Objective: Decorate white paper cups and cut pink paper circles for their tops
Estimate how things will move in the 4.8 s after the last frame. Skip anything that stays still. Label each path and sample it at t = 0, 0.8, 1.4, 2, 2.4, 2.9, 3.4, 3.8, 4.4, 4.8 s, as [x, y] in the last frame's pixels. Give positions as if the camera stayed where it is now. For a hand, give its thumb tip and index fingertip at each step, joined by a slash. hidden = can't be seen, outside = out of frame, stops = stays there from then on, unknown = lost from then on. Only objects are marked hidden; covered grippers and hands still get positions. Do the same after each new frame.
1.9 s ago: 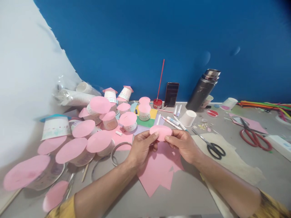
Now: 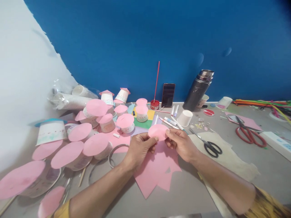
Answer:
pink paper circle: [158, 132] [159, 132] [160, 131] [153, 126] [159, 129] [160, 132] [154, 128] [153, 127] [151, 125] [150, 125]
white glue stick: [170, 121] [170, 121] [170, 121] [170, 121] [170, 121] [170, 121] [170, 121] [170, 127] [169, 123] [164, 129]
left hand: [161, 137]/[156, 144] [161, 137]/[158, 144] [163, 139]/[158, 143] [157, 134]/[152, 135] [163, 138]/[157, 137] [163, 139]/[156, 139] [157, 134]/[152, 135] [155, 132]/[151, 135] [153, 131]/[150, 132] [153, 131]/[151, 132]
right hand: [165, 130]/[169, 141] [162, 137]/[161, 141] [167, 131]/[168, 140] [229, 97]/[226, 99] [237, 128]/[237, 135] [177, 124]/[177, 124] [168, 123]/[171, 118] [176, 124]/[175, 123] [168, 124]/[167, 122] [165, 130]/[164, 128]

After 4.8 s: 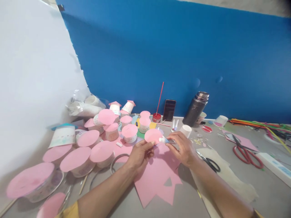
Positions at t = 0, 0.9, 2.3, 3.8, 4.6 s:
pink paper circle: [153, 136] [155, 138] [155, 139] [162, 144] [161, 142]
white glue stick: [167, 141] [164, 144] [165, 145] [177, 141] [177, 143]
left hand: [157, 142]/[154, 144] [159, 144]/[156, 145] [156, 143]/[153, 149] [157, 145]/[154, 130] [161, 149]/[159, 141]
right hand: [167, 142]/[166, 140] [166, 146]/[164, 143] [167, 146]/[166, 144] [168, 147]/[176, 149] [165, 143]/[171, 150]

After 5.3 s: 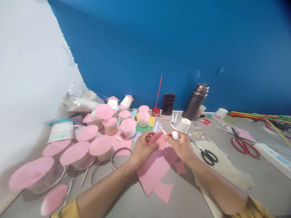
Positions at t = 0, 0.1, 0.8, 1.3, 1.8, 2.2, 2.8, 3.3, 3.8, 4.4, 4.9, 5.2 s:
pink paper circle: [158, 139] [159, 138] [154, 137] [154, 138] [153, 138] [154, 138] [153, 138] [151, 136] [153, 138] [155, 139] [156, 142] [157, 143]
white glue stick: [176, 136] [177, 135] [168, 138] [168, 139] [166, 141] [166, 141] [166, 141] [168, 140] [168, 139] [172, 136] [171, 138] [170, 138]
left hand: [158, 146]/[157, 136] [160, 144]/[158, 137] [157, 142]/[157, 137] [158, 144]/[156, 137] [162, 142]/[161, 138] [161, 141]/[160, 138] [161, 141]/[159, 136] [159, 139]/[155, 140] [161, 139]/[158, 140] [161, 141]/[160, 142] [161, 140]/[158, 146] [161, 144]/[154, 150]
right hand: [165, 136]/[167, 141] [165, 135]/[168, 140] [164, 138]/[165, 137] [164, 141]/[163, 138] [163, 142]/[164, 141] [163, 142]/[164, 141] [163, 143]/[164, 142] [166, 140]/[165, 139] [159, 143]/[165, 145] [163, 138]/[172, 145] [163, 140]/[172, 146] [162, 141]/[171, 147]

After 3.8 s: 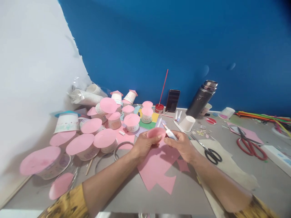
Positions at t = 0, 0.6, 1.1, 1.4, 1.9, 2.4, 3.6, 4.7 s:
pink paper circle: [156, 134] [159, 134] [160, 138] [160, 138] [160, 139] [160, 137] [159, 138] [161, 135]
left hand: [164, 135]/[162, 136] [165, 137]/[163, 139] [165, 136]/[161, 142] [164, 140]/[157, 145] [163, 140]/[157, 145] [166, 138]/[164, 141] [162, 140]/[166, 139] [165, 136]/[162, 136]
right hand: [163, 139]/[168, 142] [167, 135]/[175, 142] [166, 136]/[175, 143] [166, 137]/[175, 144] [166, 138]/[173, 143] [166, 137]/[175, 143] [165, 138]/[173, 144] [167, 136]/[171, 140]

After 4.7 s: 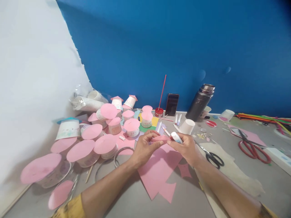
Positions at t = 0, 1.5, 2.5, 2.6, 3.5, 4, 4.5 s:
pink paper circle: [161, 139] [160, 141] [163, 145] stops
left hand: [165, 141]/[162, 141] [163, 142]/[167, 140] [167, 147]/[166, 152] [167, 147]/[165, 152] [163, 139]/[160, 145] [166, 144]/[170, 143] [168, 150]/[168, 147]
right hand: [167, 140]/[171, 144] [167, 139]/[168, 140] [168, 144]/[174, 149] [168, 143]/[172, 149] [166, 149]/[174, 150] [167, 145]/[175, 147] [168, 145]/[174, 148]

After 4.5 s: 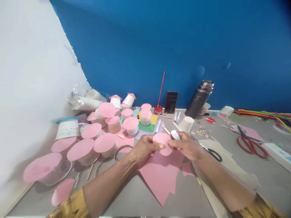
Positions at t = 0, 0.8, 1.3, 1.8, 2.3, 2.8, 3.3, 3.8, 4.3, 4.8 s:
pink paper circle: [162, 144] [159, 134] [158, 131] [157, 130] [154, 130] [164, 129] [169, 129] [175, 127] [170, 127] [163, 133]
white glue stick: [176, 136] [176, 126] [218, 124] [217, 122] [216, 119] stops
pink paper sheet with cutouts: [161, 173] [161, 173] [161, 173] [161, 173] [161, 173] [161, 173] [166, 168] [150, 152] [157, 158] [161, 160]
left hand: [166, 148]/[167, 145] [162, 138]/[162, 137] [160, 134]/[159, 136] [159, 133]/[159, 135] [156, 132]/[157, 134] [156, 131]/[154, 133] [142, 178]/[159, 165] [129, 154]/[140, 144] [135, 188]/[147, 164] [154, 181]/[157, 162]
right hand: [167, 143]/[173, 146] [171, 130]/[169, 134] [211, 120]/[213, 122] unknown

